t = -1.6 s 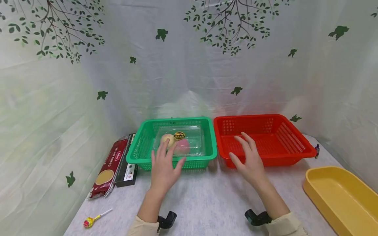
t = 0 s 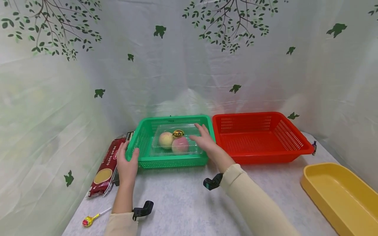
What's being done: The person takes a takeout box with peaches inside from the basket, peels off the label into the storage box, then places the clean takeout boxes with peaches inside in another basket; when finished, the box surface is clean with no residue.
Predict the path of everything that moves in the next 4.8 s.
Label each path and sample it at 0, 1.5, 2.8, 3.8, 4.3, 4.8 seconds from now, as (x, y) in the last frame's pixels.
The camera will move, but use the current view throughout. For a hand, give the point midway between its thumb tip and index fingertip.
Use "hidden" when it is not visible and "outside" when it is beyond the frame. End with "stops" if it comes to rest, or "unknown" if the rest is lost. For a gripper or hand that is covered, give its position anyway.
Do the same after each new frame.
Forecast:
clear plastic takeout box with two peaches: (178, 140) (175, 139) (175, 136) (186, 134) (208, 146) (222, 161)
black and gold label sticker: (178, 134) (175, 132) (175, 127) (190, 124) (210, 137) (224, 152)
right hand: (187, 129) (185, 133) (188, 127) (210, 128) (232, 140) (249, 155)

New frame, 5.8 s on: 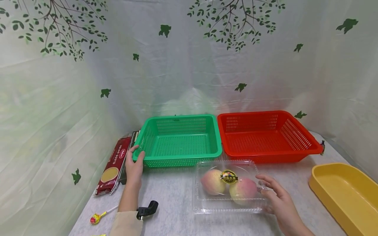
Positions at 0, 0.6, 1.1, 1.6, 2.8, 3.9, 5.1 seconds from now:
black and gold label sticker: (229, 176) (226, 174) (227, 175) (227, 175) (226, 177) (235, 172) (294, 162)
left hand: (134, 147) (133, 145) (172, 156) (191, 169) (196, 170) stops
right hand: (254, 181) (249, 178) (252, 156) (229, 157) (218, 172) (225, 167) (285, 156)

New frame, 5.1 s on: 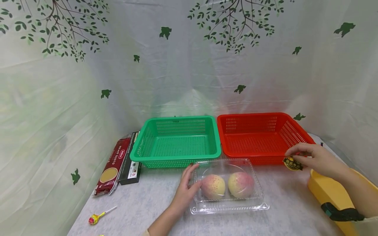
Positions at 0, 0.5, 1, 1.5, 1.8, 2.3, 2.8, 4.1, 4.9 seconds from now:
clear plastic takeout box with two peaches: (227, 185) (227, 185) (226, 185) (227, 185) (227, 185) (227, 185) (228, 185) (229, 188) (238, 188)
black and gold label sticker: (293, 163) (323, 172) (335, 190) stops
right hand: (284, 157) (313, 165) (325, 184) (323, 184) (326, 178) (313, 143) (293, 140) (295, 142) (296, 142)

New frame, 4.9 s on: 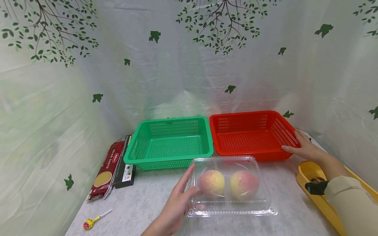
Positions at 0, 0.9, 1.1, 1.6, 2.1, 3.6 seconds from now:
clear plastic takeout box with two peaches: (228, 185) (241, 138) (243, 134) (244, 125) (243, 129) (247, 133)
left hand: (191, 175) (204, 130) (208, 125) (214, 116) (220, 120) (227, 132)

